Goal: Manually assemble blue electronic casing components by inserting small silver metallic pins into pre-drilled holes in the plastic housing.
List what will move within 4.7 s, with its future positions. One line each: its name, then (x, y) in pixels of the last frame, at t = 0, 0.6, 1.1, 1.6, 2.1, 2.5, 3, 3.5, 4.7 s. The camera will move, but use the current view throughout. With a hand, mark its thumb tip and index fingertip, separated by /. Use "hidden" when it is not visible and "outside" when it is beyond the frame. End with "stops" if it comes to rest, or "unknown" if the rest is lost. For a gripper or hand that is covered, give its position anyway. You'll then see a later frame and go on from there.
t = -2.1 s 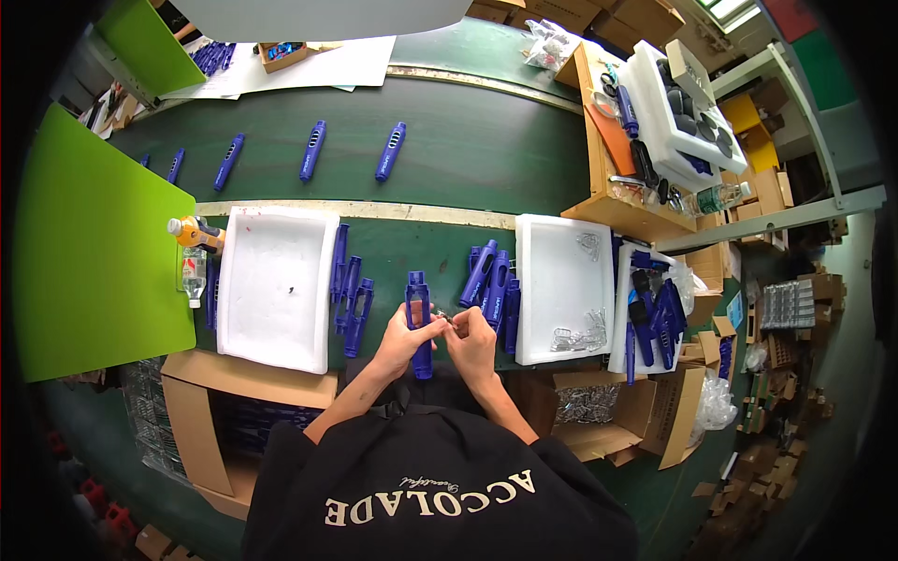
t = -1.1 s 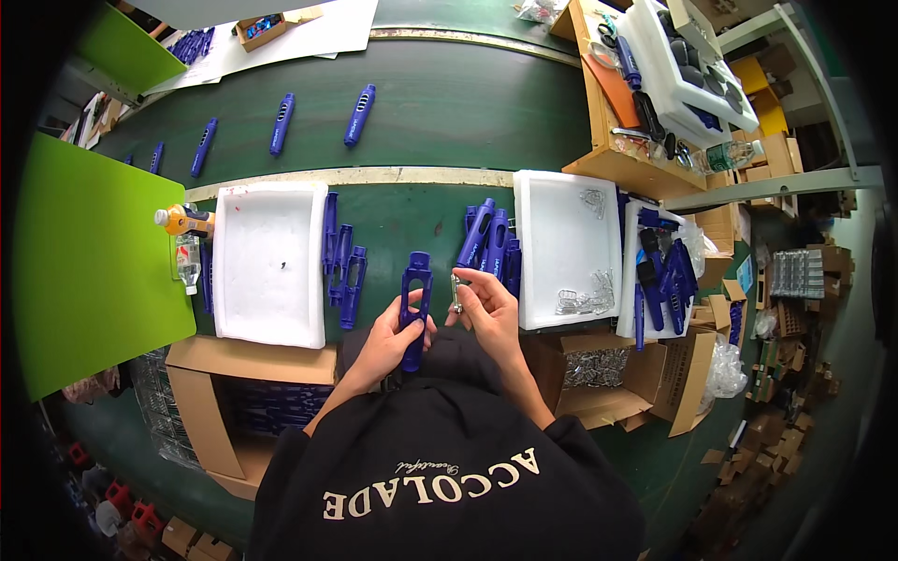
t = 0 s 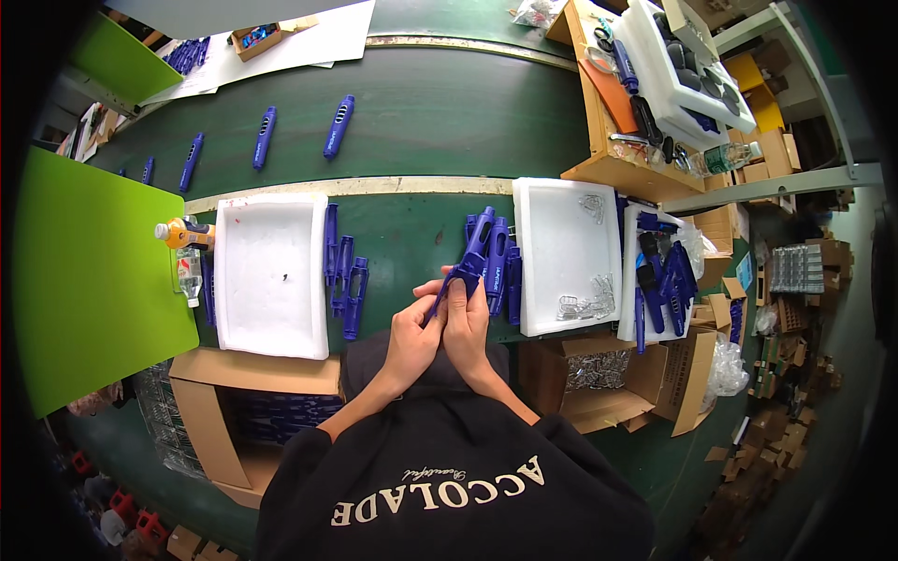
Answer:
blue plastic casing: (455, 289) (457, 275) (450, 275) (424, 234) (435, 127) (468, 137) (436, 138) stops
blue plastic casing: hidden hidden hidden hidden hidden (468, 249) (460, 244) (395, 262) (446, 273)
small silver metal insert: hidden hidden (443, 274) (420, 226) (438, 117) (471, 129) (440, 126) stops
small silver metal insert: hidden hidden hidden hidden hidden hidden hidden (593, 228) (450, 277)
left hand: (444, 301)/(450, 307) (448, 289)/(455, 289) (454, 311)/(433, 258) (433, 244)/(412, 226) (445, 131)/(432, 120) (480, 145)/(464, 125) (460, 266)/(451, 234) (391, 267)/(404, 272) (459, 298)/(454, 280)
right hand: (457, 280)/(446, 272) (459, 264)/(453, 251) (456, 278)/(451, 263) (469, 254)/(469, 242) (541, 285)/(541, 275) (531, 290)/(532, 273) (595, 222)/(605, 223) (587, 229)/(597, 228) (469, 269)/(476, 259)

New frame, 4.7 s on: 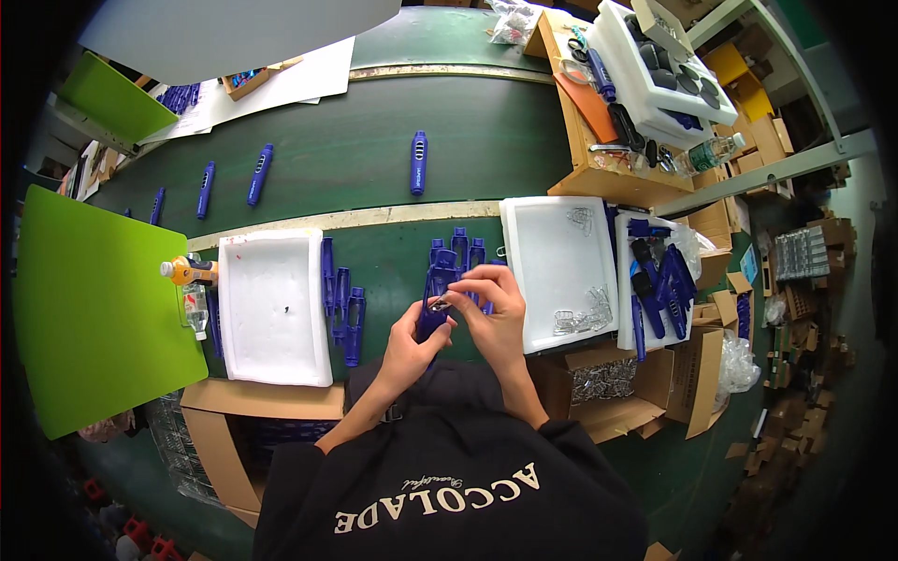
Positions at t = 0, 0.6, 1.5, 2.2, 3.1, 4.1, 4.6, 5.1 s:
blue plastic casing: (436, 297) (443, 278) (448, 268) (422, 269) (353, 188) (257, 175) stops
blue plastic casing: (436, 248) (436, 248) (436, 248) (436, 248) (436, 248) (440, 261) (411, 265) (435, 308)
small silver metal insert: (438, 302) (424, 275) hidden (407, 260) (345, 180) (257, 164) stops
small silver metal insert: hidden hidden hidden hidden hidden hidden (606, 297) (463, 314)
left hand: (449, 321)/(445, 304) (438, 301)/(442, 307) (445, 296)/(453, 285) (444, 315)/(419, 263) (367, 219)/(353, 216) (459, 297)/(433, 276) (411, 291)/(410, 273) (446, 318)/(435, 301)
right hand: (455, 293)/(462, 283) (449, 279)/(449, 266) (456, 271)/(446, 265) (443, 278)/(442, 268) (440, 245)/(445, 237) (568, 287)/(594, 285) (600, 292)/(608, 291) (473, 321)/(471, 309)

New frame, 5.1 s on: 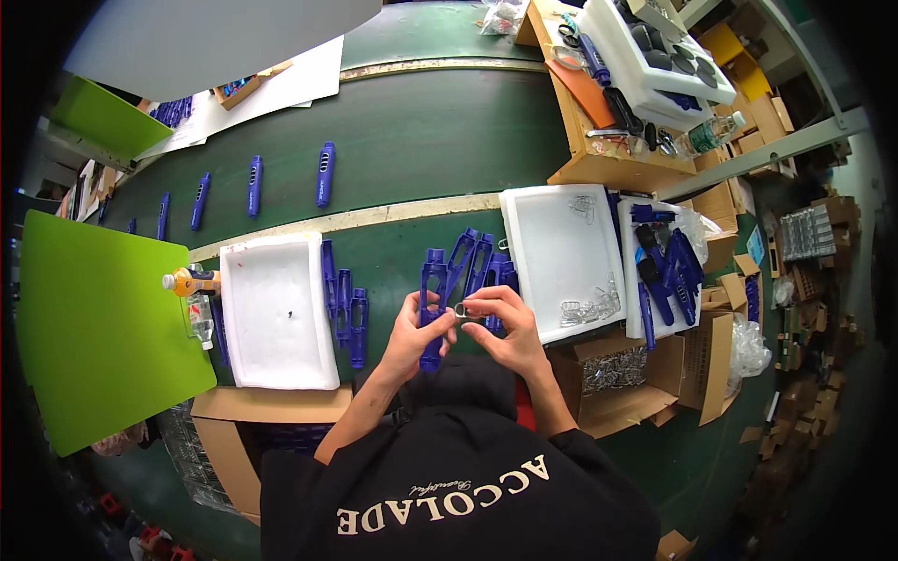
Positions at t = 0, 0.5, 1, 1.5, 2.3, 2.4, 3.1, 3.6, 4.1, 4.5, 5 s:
blue plastic casing: (432, 307) (438, 318) (448, 314) (463, 300) (428, 282) (428, 276) (351, 157) (323, 168) stops
blue plastic casing: (460, 261) (460, 261) (460, 261) (460, 261) (460, 261) (460, 261) (460, 261) (462, 249) (441, 262) (451, 272) (452, 280)
small silver metal insert: (462, 311) (469, 318) hidden hidden (423, 284) (422, 279) (352, 152) (323, 156) stops
small silver metal insert: hidden hidden hidden hidden hidden hidden hidden (593, 227) (563, 220) (488, 246) (450, 275)
left hand: (447, 316)/(435, 299) (456, 326)/(449, 305) (450, 319)/(460, 329) (455, 317)/(465, 313) (447, 320)/(425, 272) (447, 316)/(426, 269) (362, 171)/(344, 169) (466, 277)/(446, 254) (445, 277)/(442, 274) (447, 297)/(451, 278) (452, 302)/(460, 295)
right hand: (473, 318)/(471, 306) (479, 300)/(481, 290) (460, 297)/(469, 280) (466, 294)/(456, 290) (439, 292)/(436, 283) (441, 287)/(437, 280) (554, 285)/(549, 283) (588, 240)/(596, 237) (559, 237)/(558, 230) (485, 274)/(486, 264) (463, 272)/(467, 263)

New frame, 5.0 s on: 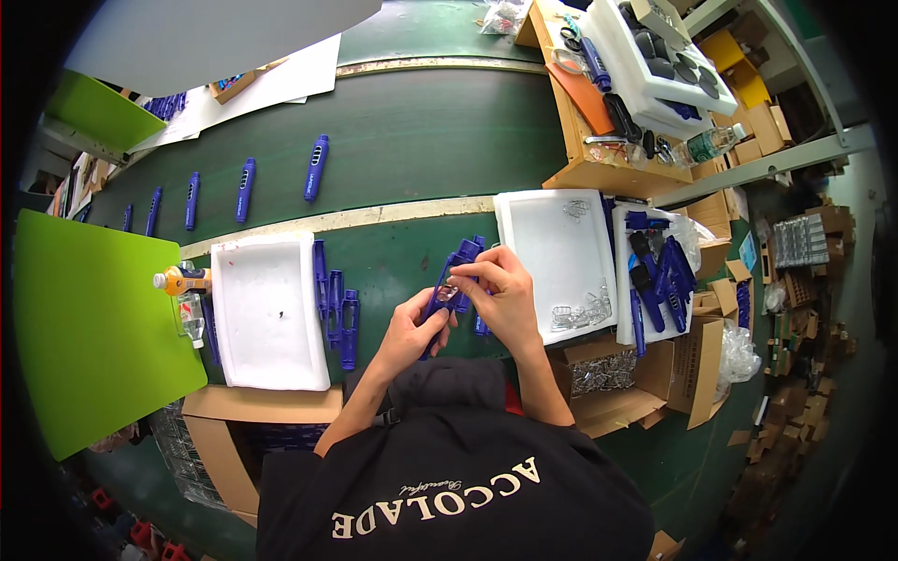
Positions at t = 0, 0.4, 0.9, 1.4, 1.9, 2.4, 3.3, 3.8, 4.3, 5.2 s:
blue plastic casing: (448, 290) (453, 276) (429, 261) (412, 232) (376, 154) (366, 113) (330, 143) stops
blue plastic casing: (349, 330) (349, 330) (349, 330) (349, 330) (349, 330) (354, 326) (363, 319) (436, 304) (443, 286) (452, 277)
small silver metal insert: (448, 292) (422, 257) (399, 225) (383, 202) (334, 69) (359, 87) (323, 127) stops
small silver metal insert: hidden hidden hidden hidden hidden hidden (579, 234) (459, 296) (439, 296) hidden
left hand: (445, 308)/(453, 301) (451, 297)/(462, 311) (443, 301)/(446, 289) (441, 298)/(433, 261) (408, 223)/(400, 216) (386, 164)/(368, 161) (367, 338)/(350, 324) (438, 324)/(440, 298) (440, 301)/(449, 308) (447, 296)/(456, 295)
right hand: (458, 279)/(462, 270) (467, 272)/(450, 265) (456, 268)/(439, 271) (464, 266)/(454, 256) (454, 243)/(452, 232) (547, 286)/(545, 282) (577, 237)/(581, 242) (475, 285)/(474, 274) (449, 279)/(465, 257) (457, 272)/(445, 271)

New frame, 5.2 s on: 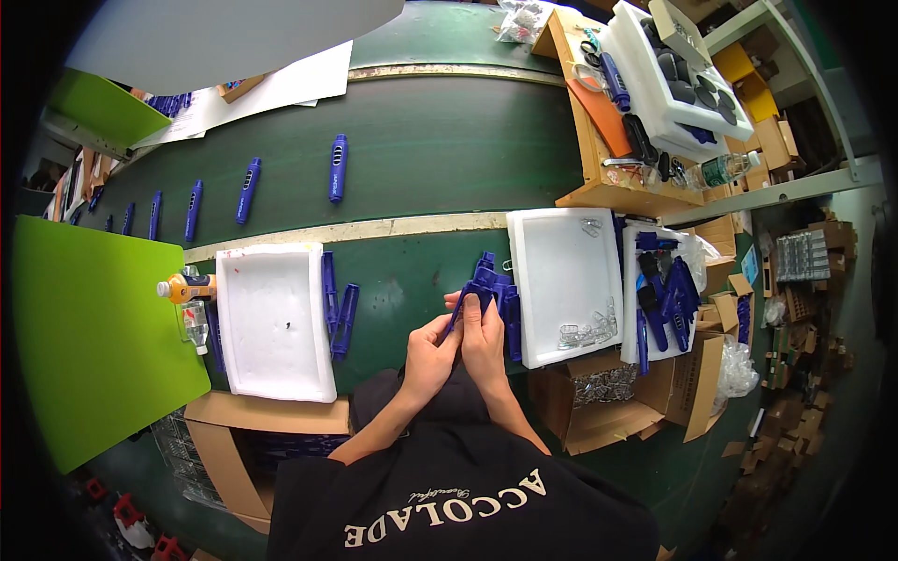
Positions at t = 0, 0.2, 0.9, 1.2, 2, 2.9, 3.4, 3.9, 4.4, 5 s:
left hand: (461, 319)/(470, 317) (460, 318)/(467, 316) (457, 318)/(460, 311) (461, 316)/(467, 315) (459, 319)/(461, 309) (458, 318)/(463, 312) (459, 318)/(463, 311) (463, 333)/(448, 290) (468, 342)/(452, 289) (465, 333)/(446, 286)

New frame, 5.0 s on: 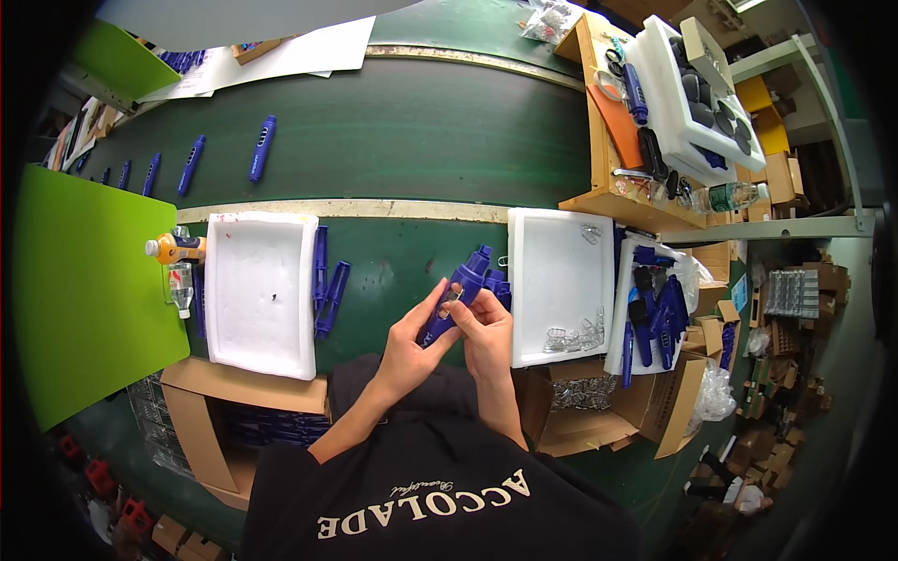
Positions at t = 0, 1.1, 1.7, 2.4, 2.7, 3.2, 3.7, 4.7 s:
blue plastic casing: (453, 304) (425, 340) (394, 339) (430, 352) (435, 340) (458, 332) (455, 326) (440, 328)
small silver metal insert: (450, 299) (430, 316) (461, 338) (436, 346) (433, 346) hidden hidden (439, 328)
left hand: (456, 325)/(442, 275) (429, 328)/(432, 314) (386, 324)/(412, 337) (416, 350)/(438, 340) (432, 352)/(437, 353) (446, 346)/(453, 354) (443, 339)/(444, 345) (439, 363)/(428, 312)
right hand: (458, 303)/(456, 287) (460, 312)/(448, 312) (473, 320)/(471, 329) (448, 340)/(454, 334) (444, 338)/(452, 328) (464, 331)/(456, 315) (460, 320)/(454, 307) (455, 330)/(447, 314)

